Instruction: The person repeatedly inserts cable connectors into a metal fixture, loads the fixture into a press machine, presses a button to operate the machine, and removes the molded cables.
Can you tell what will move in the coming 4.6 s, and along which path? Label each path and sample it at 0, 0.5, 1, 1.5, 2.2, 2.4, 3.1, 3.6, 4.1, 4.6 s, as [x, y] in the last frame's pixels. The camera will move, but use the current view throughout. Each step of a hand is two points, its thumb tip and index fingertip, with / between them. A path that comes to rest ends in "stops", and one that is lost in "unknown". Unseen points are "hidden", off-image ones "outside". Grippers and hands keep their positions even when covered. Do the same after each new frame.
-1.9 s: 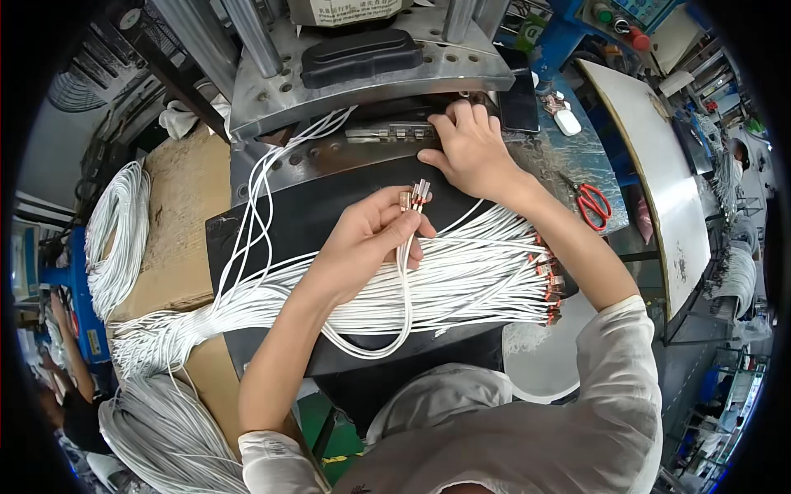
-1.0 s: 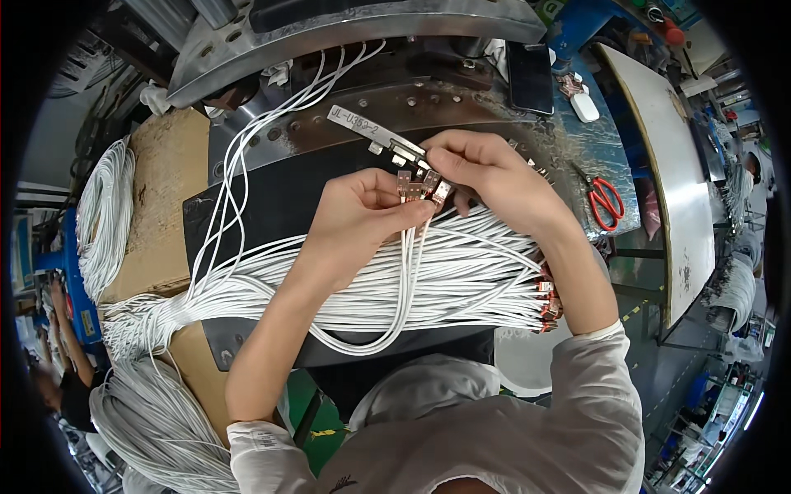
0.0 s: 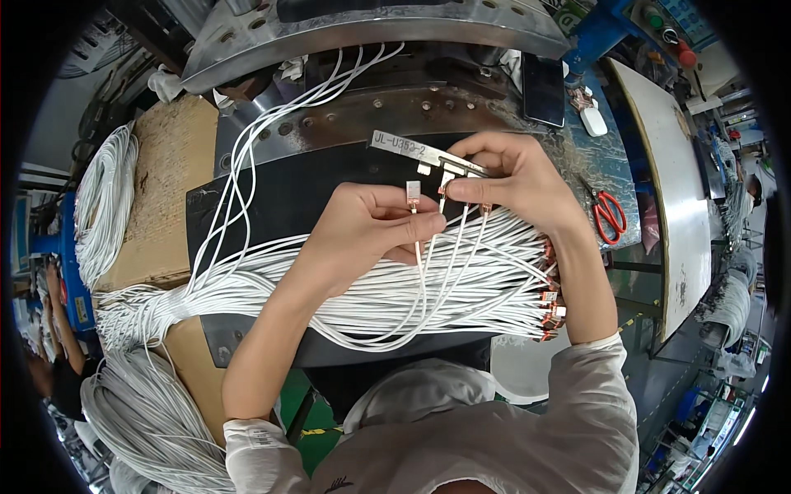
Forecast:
set of four white cables: [250, 136] [250, 136] [260, 137] [267, 139] [193, 153] stops
set of four white cables: [439, 272] [451, 253] [464, 224] [464, 224] [464, 224] [459, 198] [373, 156] [363, 173] stops
left hand: [440, 215]/[435, 210] [431, 198]/[424, 196] [372, 94]/[382, 59] [405, 105]/[396, 98] [356, 274]/[346, 245] [492, 265]/[477, 230] [392, 106]/[379, 102] [401, 109]/[380, 83] [324, 364]/[331, 357] [331, 347]/[320, 329]
right hand: [453, 194]/[446, 169] [457, 183]/[443, 156] [436, 34]/[440, 16] [443, 50]/[446, 37] [522, 164]/[516, 146] [508, 158]/[500, 136] [444, 33]/[446, 15] [419, 77]/[415, 51] [519, 324]/[501, 305] [472, 319]/[479, 293]

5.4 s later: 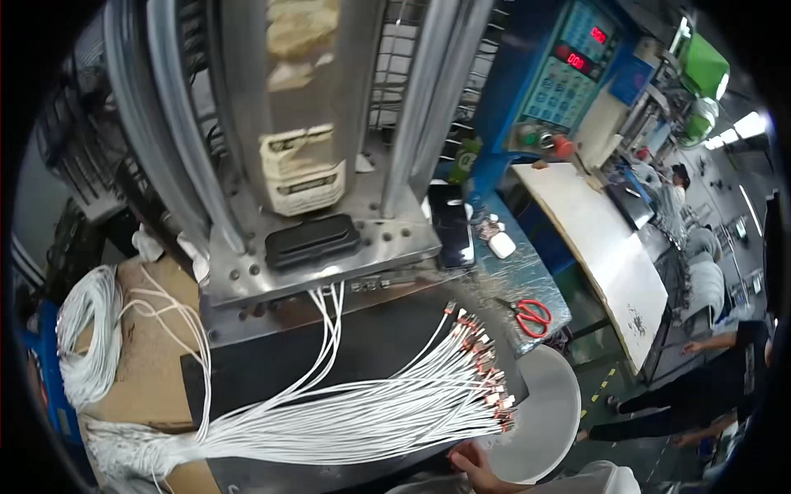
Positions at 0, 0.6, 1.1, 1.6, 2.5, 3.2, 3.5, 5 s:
left hand: outside/[272, 492] [307, 457]/[274, 435] [302, 477]/[265, 464] [327, 472]/[285, 463] [337, 478]/[321, 476] [351, 487]/[343, 493] [322, 482]/[330, 482] [386, 483]/[381, 475]
right hand: [461, 446]/[454, 449] outside [561, 136]/[582, 91] [537, 453]/[512, 444] [414, 479]/[399, 471] [403, 493]/[384, 485] [378, 486]/[362, 475] [406, 366]/[386, 354]

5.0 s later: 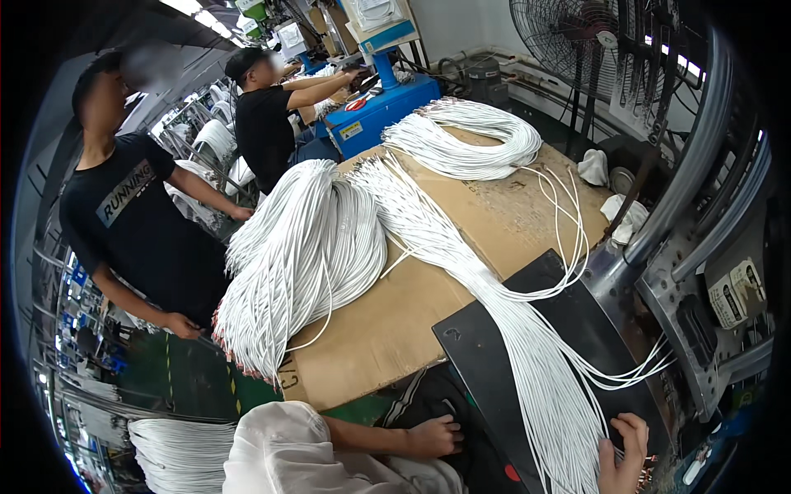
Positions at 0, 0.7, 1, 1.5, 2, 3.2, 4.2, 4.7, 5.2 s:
metal connector fixture bar: [679, 400] [679, 400] [679, 400] [679, 400] [679, 400] [679, 400] [679, 400] [679, 400] [656, 386]
set of four white cables: [618, 379] [618, 379] [618, 379] [618, 379] [625, 298] stops
set of four white cables: hidden hidden hidden hidden hidden [620, 430] [640, 381] [619, 421] [577, 414]
left hand: [447, 454]/[453, 448] [455, 437]/[460, 435] [492, 429]/[501, 422] [579, 460]/[584, 452] [602, 339]/[607, 329] [606, 402]/[613, 390] [617, 345]/[613, 344] [640, 440]/[634, 445] [619, 411]/[621, 407]
right hand: [609, 440]/[615, 420] [610, 440]/[618, 421] [606, 440]/[614, 421] [628, 430]/[634, 426] [632, 428]/[634, 447] [628, 473]/[640, 458] [650, 449]/[642, 450] [653, 393]/[629, 396] [628, 399]/[653, 388]

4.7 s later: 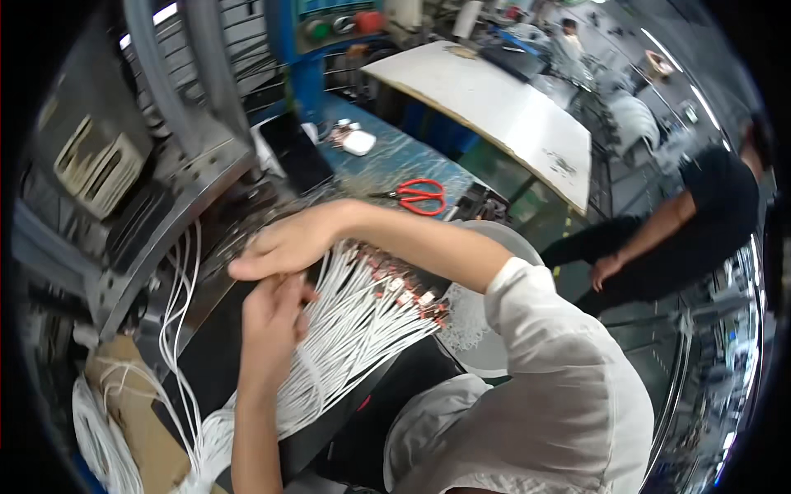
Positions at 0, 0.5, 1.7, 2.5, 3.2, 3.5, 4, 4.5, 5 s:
metal connector fixture bar: [229, 253] [244, 258] [225, 264] [241, 272] [255, 254] [261, 301] [268, 285] stops
set of four white cables: [173, 315] [173, 315] [173, 315] [173, 315] [173, 315] [173, 315] [171, 319] [176, 330] [149, 382]
set of four white cables: [287, 296] [287, 368] [300, 367] [310, 357] [312, 342] [314, 349] [313, 324] stops
left hand: [296, 274]/[308, 274] [263, 323]/[265, 311] [285, 313]/[286, 309] [275, 313]/[279, 306] [287, 321]/[299, 328] [271, 311]/[287, 316] [211, 259]/[199, 238] [217, 246]/[208, 247] [137, 382]/[124, 375]
right hand: [239, 281]/[262, 287] [272, 276]/[262, 241] [265, 257]/[267, 261] [280, 288]/[269, 271] [282, 269]/[272, 248] [292, 304]/[274, 287] [226, 182]/[222, 164] [232, 184]/[226, 168] [242, 241]/[234, 231]

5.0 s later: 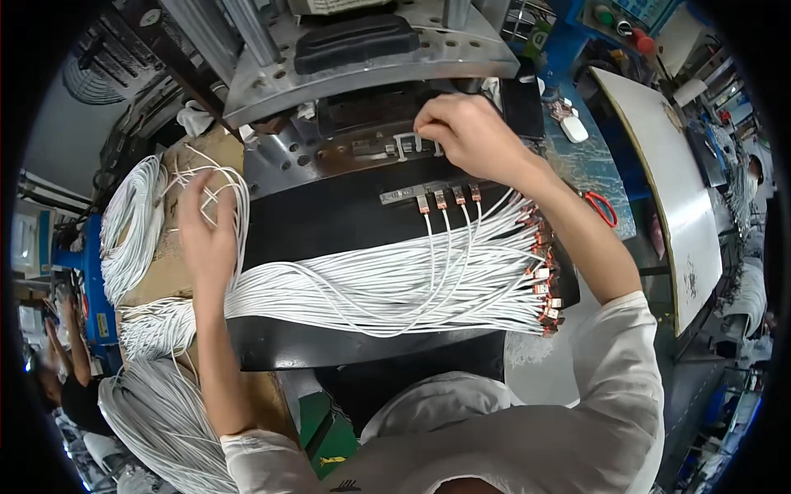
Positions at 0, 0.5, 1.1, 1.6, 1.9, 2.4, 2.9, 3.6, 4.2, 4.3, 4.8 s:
set of four white cables: [452, 253] [447, 235] [385, 194] [386, 189] [393, 179] [398, 172] [396, 177] [384, 178] stops
left hand: [223, 190]/[212, 177] [488, 271]/[462, 244] [392, 129]/[385, 134] [393, 107]/[373, 94] [387, 94]/[362, 77] [391, 95]/[382, 79] [390, 103]/[384, 89] [353, 403]/[369, 390] [341, 372]/[341, 359] [338, 369]/[339, 357] [255, 241]/[229, 257]
right hand: [434, 136]/[430, 122] [487, 182]/[476, 169] [439, 73]/[437, 55] [426, 86]/[428, 83] [403, 101]/[414, 119] [405, 87]/[412, 102] [400, 104]/[404, 116] [489, 378]/[476, 368] [516, 328]/[501, 311] [496, 334]/[495, 307] [491, 312]/[448, 245]

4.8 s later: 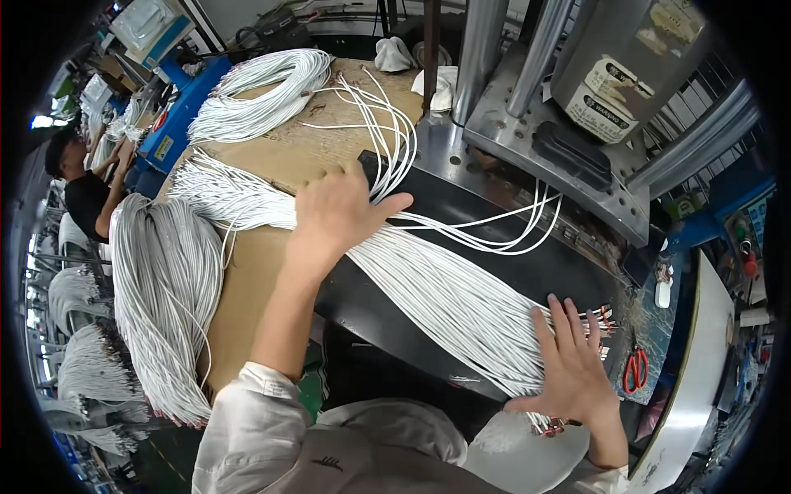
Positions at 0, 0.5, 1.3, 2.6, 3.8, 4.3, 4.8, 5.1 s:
metal connector fixture bar: [590, 241] [590, 241] hidden hidden hidden hidden [580, 260] [583, 255]
set of four white cables: [389, 127] [320, 104] [360, 103] stops
set of four white cables: [395, 140] [324, 117] [366, 111] stops
set of four white cables: [525, 228] [525, 228] [471, 188] [498, 184] stops
set of four white cables: hidden hidden hidden [554, 249] [484, 348] stops
left hand: [383, 192]/[348, 186] [317, 21]/[319, 26] [489, 241]/[490, 229] [533, 257]/[530, 242] [570, 297]/[567, 299] [564, 286]/[559, 288] [562, 303]/[551, 290] [559, 306]/[547, 293]
right hand: [525, 391]/[540, 318] [555, 393]/[575, 331] [555, 384]/[578, 328] [610, 289]/[611, 285] [577, 268]/[583, 233] [573, 269]/[578, 253] [590, 259]/[579, 268] [593, 256]/[581, 264]

